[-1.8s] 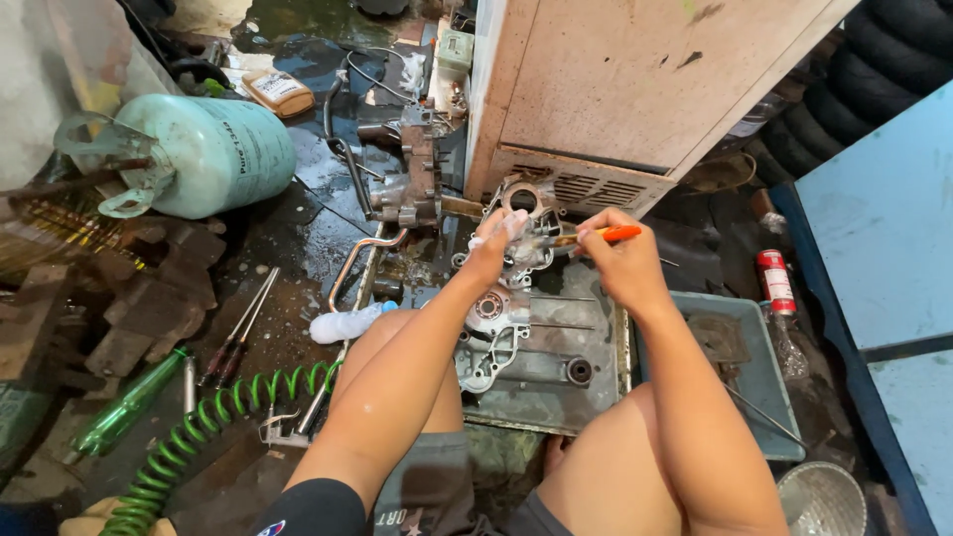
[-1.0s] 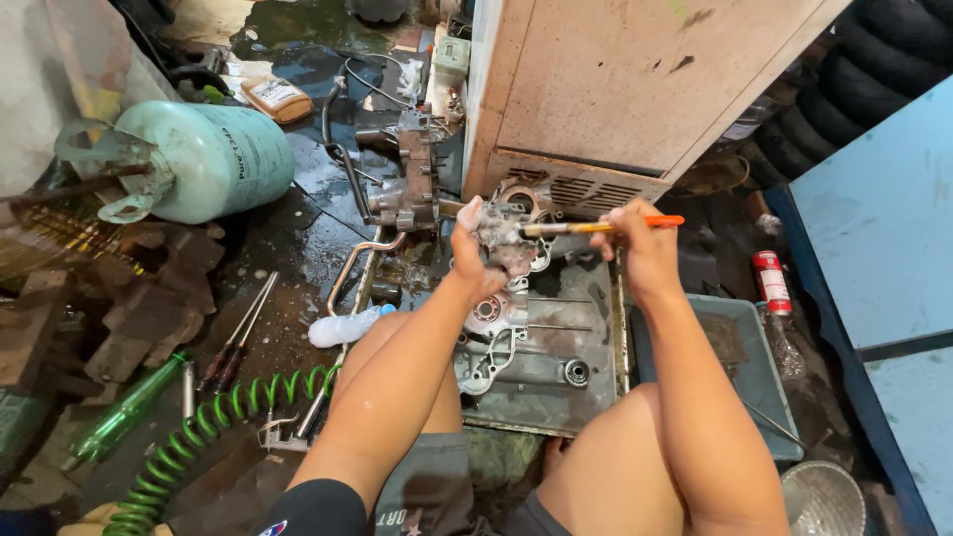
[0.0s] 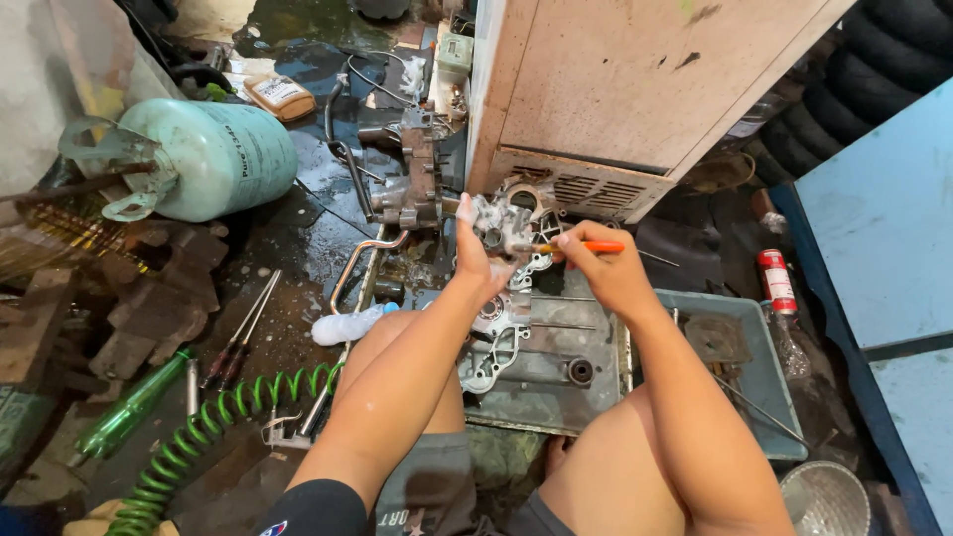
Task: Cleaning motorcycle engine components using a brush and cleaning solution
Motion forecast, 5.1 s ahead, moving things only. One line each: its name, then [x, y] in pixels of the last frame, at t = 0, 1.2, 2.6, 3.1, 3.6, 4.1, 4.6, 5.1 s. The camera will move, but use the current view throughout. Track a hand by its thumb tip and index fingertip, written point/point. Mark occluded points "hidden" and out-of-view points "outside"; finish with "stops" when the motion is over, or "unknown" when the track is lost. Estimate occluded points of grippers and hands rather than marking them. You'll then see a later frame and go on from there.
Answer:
orange-handled paintbrush: [569, 247] [573, 234] [549, 270] [581, 236] [564, 251] [549, 260] [572, 249] [563, 254]
left hand: [458, 186]/[503, 199] [477, 188]/[504, 204] [496, 202]/[500, 219] [476, 195]/[505, 217] [471, 198]/[505, 217] [466, 202]/[505, 218] [463, 196]/[500, 212] [465, 196]/[499, 211]
right hand: [556, 242]/[553, 256] [568, 228]/[555, 221] [535, 267]/[534, 265] [569, 233]/[557, 236] [561, 238]/[557, 261] [535, 246]/[535, 269] [561, 232]/[557, 257] [556, 244]/[559, 267]

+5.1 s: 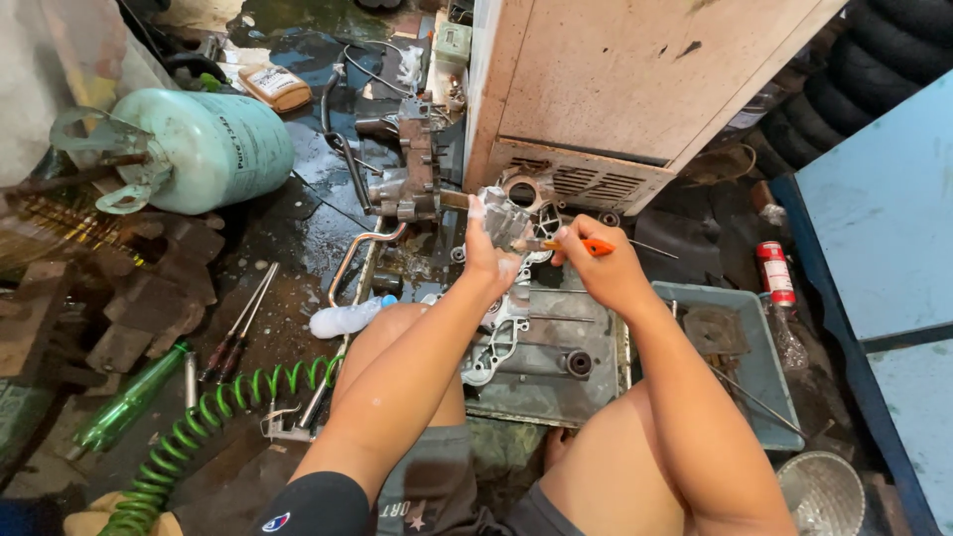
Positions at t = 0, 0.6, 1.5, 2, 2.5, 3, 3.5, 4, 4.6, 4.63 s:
orange-handled paintbrush: [566, 246] [567, 246] [583, 235] [583, 234] [591, 230] [596, 224] [592, 231] [605, 224] [603, 232] [614, 234]
small silver metal engine part: [506, 222] [505, 222] [500, 221] [508, 225] [528, 232] [525, 237] [526, 234] [532, 231] [536, 240] [536, 239]
left hand: [465, 187]/[500, 203] [464, 188]/[502, 205] [463, 190]/[497, 202] [481, 194]/[507, 207] [506, 203]/[513, 211] [512, 203]/[536, 215] [507, 199]/[542, 218] [541, 218]/[525, 223] [525, 206]/[543, 222] [526, 207]/[544, 222]
right hand: [559, 235]/[561, 259] [557, 234]/[560, 260] [583, 220]/[572, 234] [587, 217]/[575, 233] [581, 215]/[574, 236] [603, 203]/[587, 220] [589, 215]/[577, 231] [592, 221]/[591, 222] [587, 230]/[580, 233] [588, 232]/[583, 236]

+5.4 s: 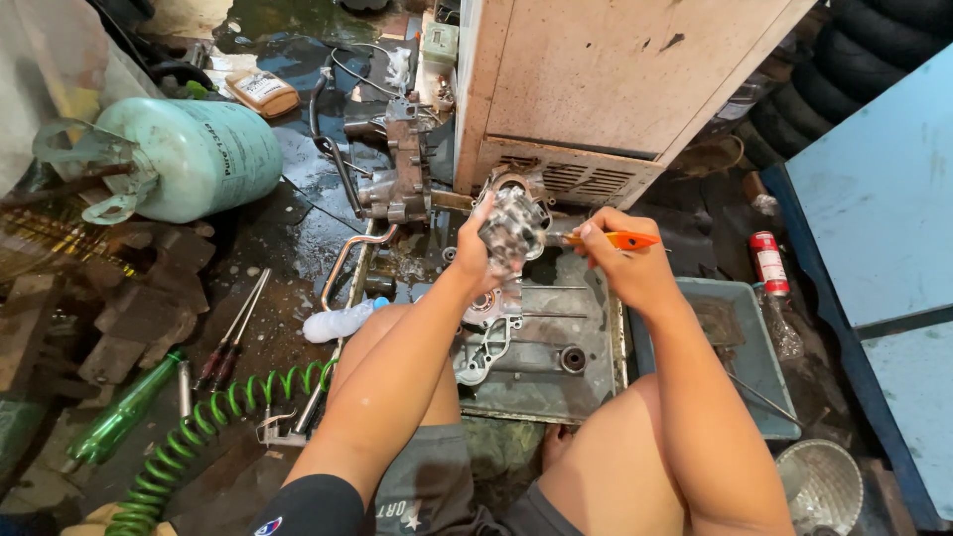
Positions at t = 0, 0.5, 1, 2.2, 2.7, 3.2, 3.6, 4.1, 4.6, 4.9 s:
orange-handled paintbrush: [596, 240] [591, 228] [581, 223] [602, 220] [590, 234] [606, 219] [597, 221] [594, 223] [610, 219] [609, 217]
left hand: [491, 190]/[522, 207] [493, 206]/[497, 199] [482, 182]/[515, 202] [493, 188]/[535, 212] [485, 188]/[522, 191] [489, 188]/[528, 203] [498, 193]/[523, 207] [494, 200]/[509, 205] [497, 233]/[496, 201] [507, 245]/[507, 206]
right hand: [581, 229]/[576, 250] [582, 216]/[568, 226] [571, 212]/[562, 229] [607, 199]/[585, 215] [580, 218]/[568, 241] [609, 202]/[588, 214] [593, 204]/[575, 214] [591, 208]/[575, 218] [613, 196]/[590, 212] [612, 198]/[590, 210]

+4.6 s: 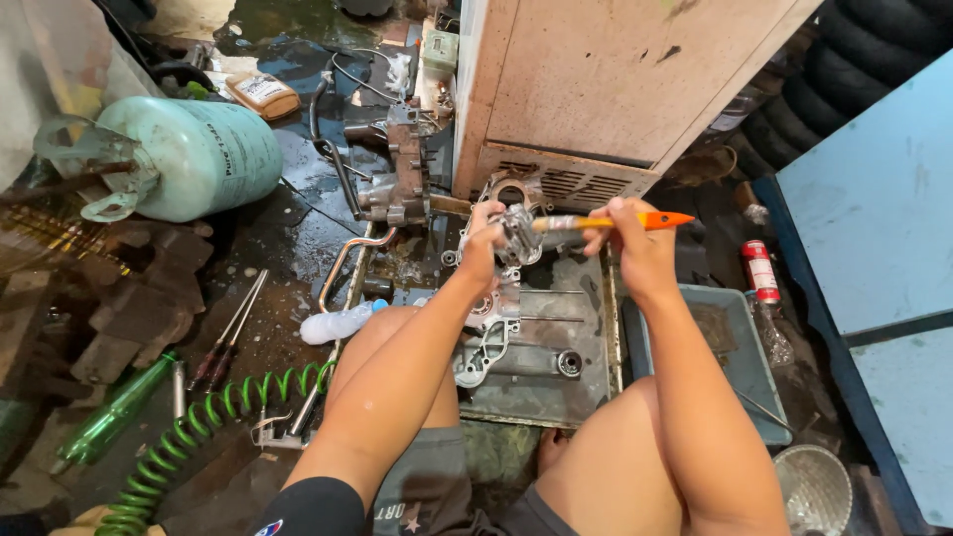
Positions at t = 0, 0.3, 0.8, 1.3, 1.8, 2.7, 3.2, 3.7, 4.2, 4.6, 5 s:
orange-handled paintbrush: [610, 222] [609, 220] [602, 222] [536, 268] [537, 255] [528, 266] [518, 264] [519, 268] [518, 268] [548, 243] [555, 242]
small silver metal engine part: [517, 235] [519, 240] [515, 236] [481, 225] [482, 227] [477, 229] [474, 227] [471, 228] [465, 226] [492, 237] [504, 233]
left hand: [498, 235]/[497, 204] [509, 247]/[509, 209] [503, 240]/[500, 206] [463, 218]/[456, 215] [467, 225]/[459, 219] [462, 231]/[454, 223] [459, 231]/[453, 227] [460, 228]/[450, 225] [441, 220]/[452, 227] [483, 220]/[481, 220] [494, 223]/[486, 220]
right hand: [614, 200]/[591, 216] [613, 202]/[591, 213] [602, 207]/[583, 219] [526, 257]/[526, 275] [532, 246]/[526, 263] [505, 268]/[507, 289] [499, 258]/[502, 288] [495, 263]/[502, 290] [498, 259]/[499, 288] [537, 229]/[522, 246] [540, 231]/[532, 247]

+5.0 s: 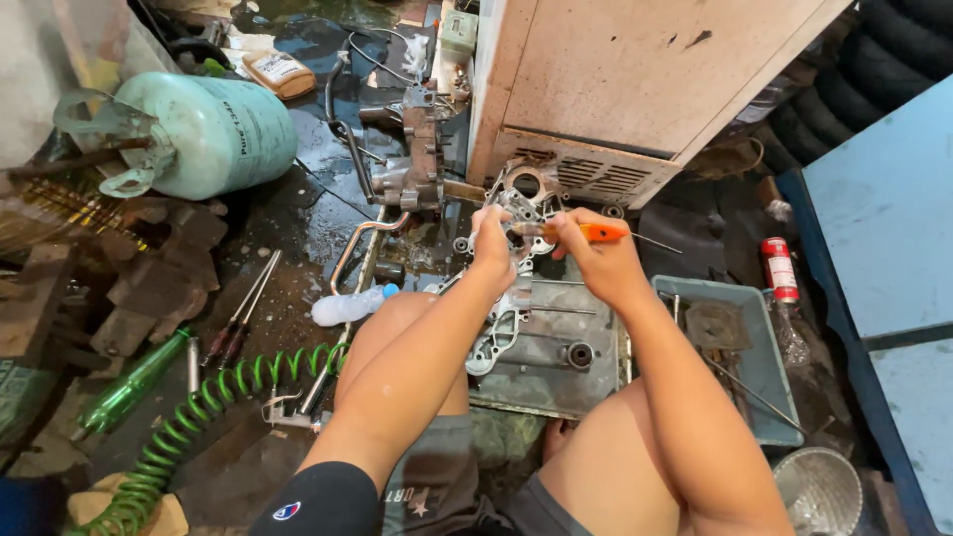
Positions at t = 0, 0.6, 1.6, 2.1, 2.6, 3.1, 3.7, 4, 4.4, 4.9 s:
orange-handled paintbrush: [569, 232] [592, 223] [611, 218] [635, 222] [610, 244] [600, 240] [617, 234] stops
small silver metal engine part: [517, 222] [516, 215] [528, 215] [538, 223] [551, 225] [552, 227] [556, 231] [555, 230] [557, 230] [561, 238]
left hand: [507, 211]/[499, 209] [502, 211]/[511, 210] [514, 202]/[522, 204] [562, 251]/[536, 204] [554, 243]/[546, 204] [552, 240]/[548, 209] [552, 247]/[551, 212] [547, 249]/[548, 210] [546, 247]/[549, 214] [557, 250]/[558, 212]
right hand: [554, 220]/[545, 237] [582, 211]/[569, 222] [605, 203]/[589, 210] [643, 200]/[618, 214] [589, 227]/[576, 247] [574, 228]/[565, 242] [602, 218]/[584, 238] [609, 214]/[587, 229] [608, 209]/[589, 225] [604, 216]/[586, 231]

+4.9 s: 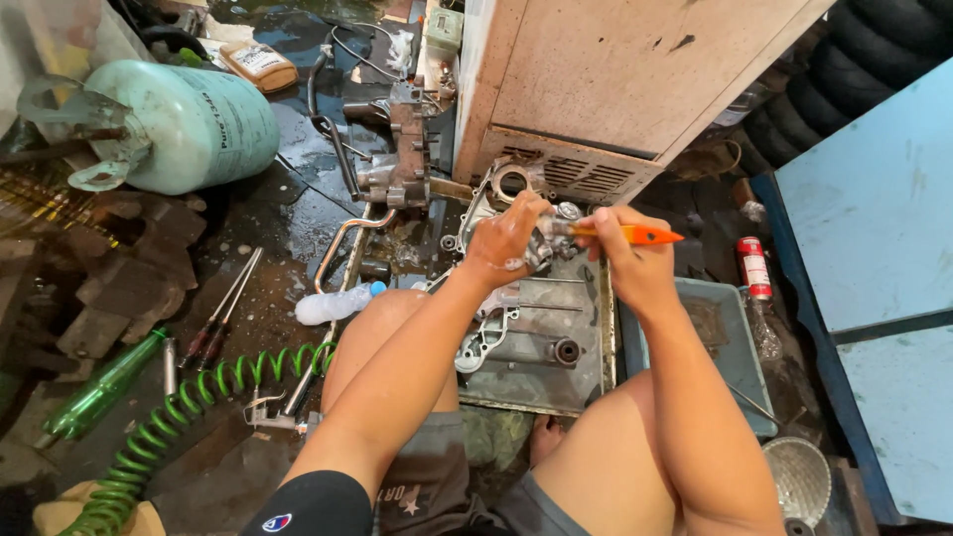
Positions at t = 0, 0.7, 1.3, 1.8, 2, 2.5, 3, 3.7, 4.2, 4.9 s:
orange-handled paintbrush: [616, 232] [609, 238] [595, 239] [609, 230] [620, 229] [627, 223] [620, 218] [591, 236] [589, 225] [582, 234]
small silver metal engine part: [551, 234] [549, 223] [541, 215] [546, 218] [548, 220] [543, 218] [526, 207] [526, 213] stops
left hand: [547, 245]/[548, 208] [541, 239]/[540, 203] [541, 226]/[530, 195] [541, 228]/[533, 197] [542, 228]/[535, 198] [548, 246]/[529, 193] [544, 223]/[531, 203] [506, 179]/[526, 205] stops
right hand: [599, 213]/[580, 227] [585, 218]/[576, 238] [568, 223]/[564, 247] [596, 214]/[580, 222] [611, 208]/[588, 223] [625, 199]/[597, 213] [612, 198]/[591, 209] [568, 221]/[571, 262] [576, 208]/[555, 220] [555, 220]/[547, 240]

